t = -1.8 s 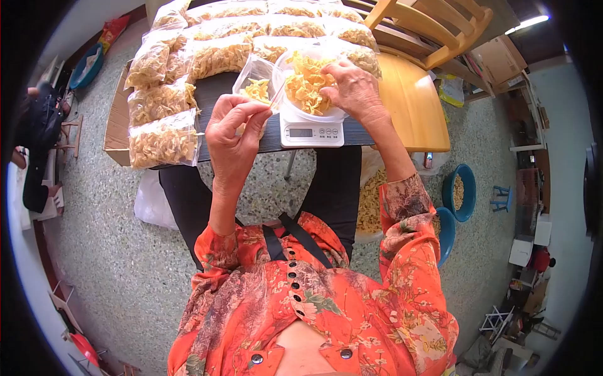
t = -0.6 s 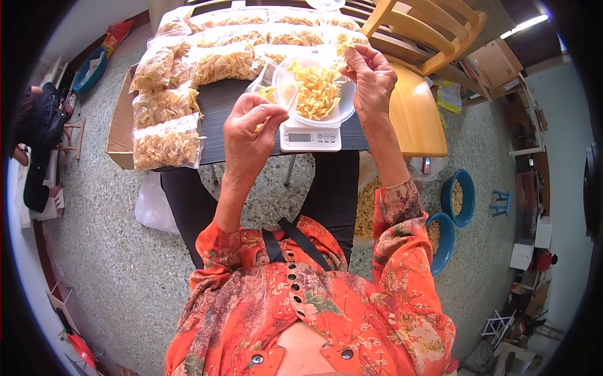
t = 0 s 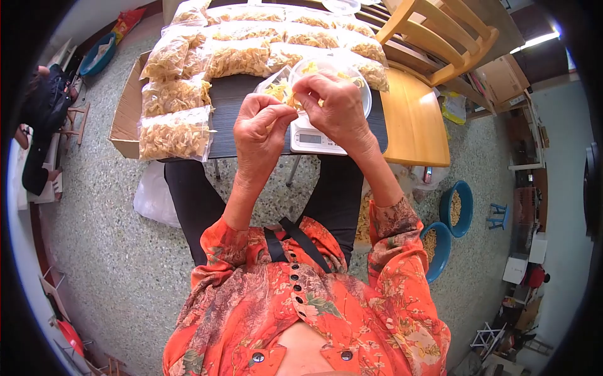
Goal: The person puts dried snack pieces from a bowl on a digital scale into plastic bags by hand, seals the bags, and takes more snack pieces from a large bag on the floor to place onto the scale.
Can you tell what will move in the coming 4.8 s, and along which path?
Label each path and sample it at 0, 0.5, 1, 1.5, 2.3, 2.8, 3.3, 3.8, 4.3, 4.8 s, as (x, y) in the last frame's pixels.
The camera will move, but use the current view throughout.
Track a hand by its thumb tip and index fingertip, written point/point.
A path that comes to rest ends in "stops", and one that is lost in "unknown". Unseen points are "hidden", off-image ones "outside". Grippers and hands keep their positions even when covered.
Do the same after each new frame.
pinch of dried yellow snack pieces: hidden hidden hidden hidden hidden (336, 74) (349, 71) (344, 69) (290, 89) hidden
left hand: (295, 116)/(294, 108) (290, 116)/(290, 107) (277, 112)/(275, 105) (284, 116)/(282, 109) (279, 115)/(278, 107) (285, 116)/(281, 109) (282, 115)/(281, 107) (290, 113)/(290, 106) (286, 120)/(286, 113) (280, 116)/(279, 109)
right hand: (300, 93)/(301, 92) (287, 90)/(281, 82) (354, 72)/(352, 69) (324, 85)/(331, 73) (329, 81)/(333, 79) (342, 76)/(343, 73) (355, 69)/(350, 64) (359, 60)/(347, 56) (297, 83)/(295, 82) (275, 102)/(278, 100)

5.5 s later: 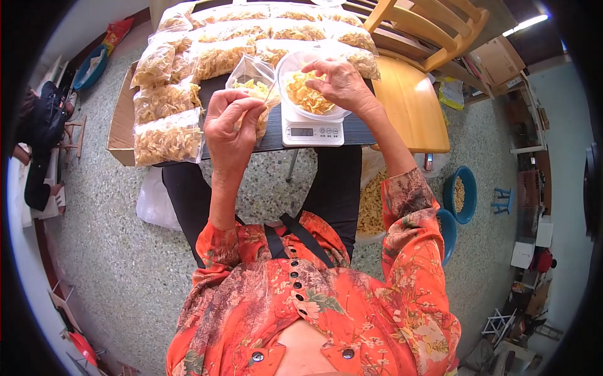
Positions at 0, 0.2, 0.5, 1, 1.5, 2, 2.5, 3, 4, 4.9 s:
clear plastic bag of snack pieces: (253, 86) (256, 85) (255, 86) (256, 86) (260, 83) (251, 94) (251, 89) (251, 89) (251, 91) (251, 101)
pinch of dried yellow snack pieces: hidden hidden (302, 79) (327, 58) (273, 73) hidden hidden hidden hidden hidden
left hand: (262, 108)/(259, 100) (263, 110)/(263, 103) (264, 111)/(264, 104) (267, 112)/(265, 106) (274, 111)/(272, 105) (264, 112)/(263, 106) (256, 111)/(255, 104) unknown
right hand: (307, 83)/(305, 70) (297, 81)/(301, 72) (304, 75)/(307, 72) (336, 55)/(337, 52) (280, 70)/(279, 67) (254, 85)/(256, 87) (315, 90)/(311, 74) (306, 89)/(304, 84) (260, 78)/(264, 73) (249, 88)/(240, 77)

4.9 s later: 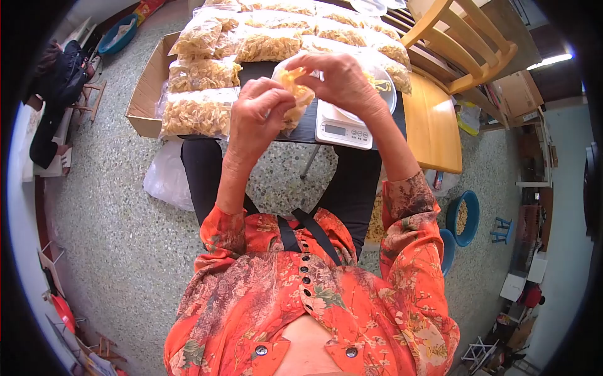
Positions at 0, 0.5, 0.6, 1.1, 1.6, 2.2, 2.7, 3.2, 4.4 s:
clear plastic bag of snack pieces: (295, 91) (292, 84) (291, 79) (290, 79) (289, 78) (299, 82) (303, 83) (304, 77) (299, 70)
left hand: (288, 102)/(289, 97) (288, 93)/(284, 84) (286, 90)/(281, 75) (284, 110)/(285, 83) (289, 88)/(285, 82) (294, 94)/(295, 85) (296, 92)/(296, 84) (301, 98)/(305, 86) (305, 92)/(307, 84)
right hand: (295, 79)/(288, 66) (305, 43)/(307, 52) (307, 40)/(308, 46) (299, 44)/(299, 48) (295, 44)/(295, 46) (304, 43)/(303, 46) (347, 81)/(347, 74) (340, 104)/(334, 95) (306, 67)/(313, 65)

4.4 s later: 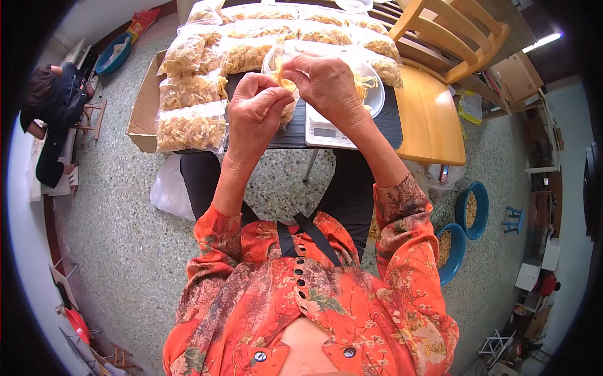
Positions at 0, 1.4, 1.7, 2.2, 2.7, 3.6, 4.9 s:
pinch of dried yellow snack pieces: hidden (338, 79) (339, 78) (337, 79) (379, 61) (269, 76) hidden
left hand: (287, 99)/(287, 91) (281, 103)/(282, 95) (282, 104)/(283, 97) (281, 104)/(282, 97) (288, 103)/(290, 97) (276, 107)/(277, 99) (280, 107)/(279, 100)
right hand: (285, 75)/(292, 71) (341, 88)/(339, 86) (346, 92)/(341, 80) (343, 86)/(340, 80) (375, 59)/(375, 57) (285, 95)/(277, 81) (343, 89)/(338, 74)

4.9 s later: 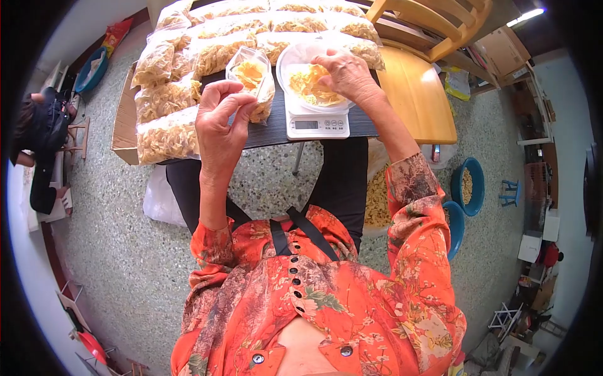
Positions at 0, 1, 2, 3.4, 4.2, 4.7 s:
pinch of dried yellow snack pieces: hidden hidden (333, 47) (254, 71) hidden hidden
right hand: (321, 76)/(315, 62) (327, 87)/(318, 68) (337, 43)/(338, 42) (251, 83)/(243, 67) (309, 76)/(306, 62) (304, 75)/(305, 70)

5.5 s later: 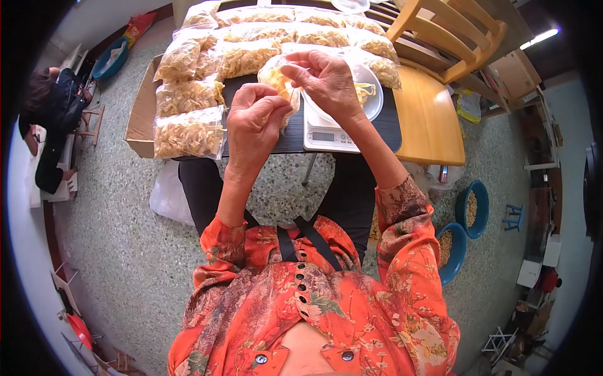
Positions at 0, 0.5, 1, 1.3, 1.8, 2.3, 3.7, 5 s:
pinch of dried yellow snack pieces: hidden hidden hidden hidden (336, 96) (353, 67) hidden hidden
right hand: (284, 69)/(289, 60) (293, 81)/(295, 74) (287, 91)/(276, 87) (338, 88)/(336, 81) (341, 100)/(340, 92) (359, 63)/(358, 63) (343, 89)/(342, 80) (344, 86)/(342, 78)

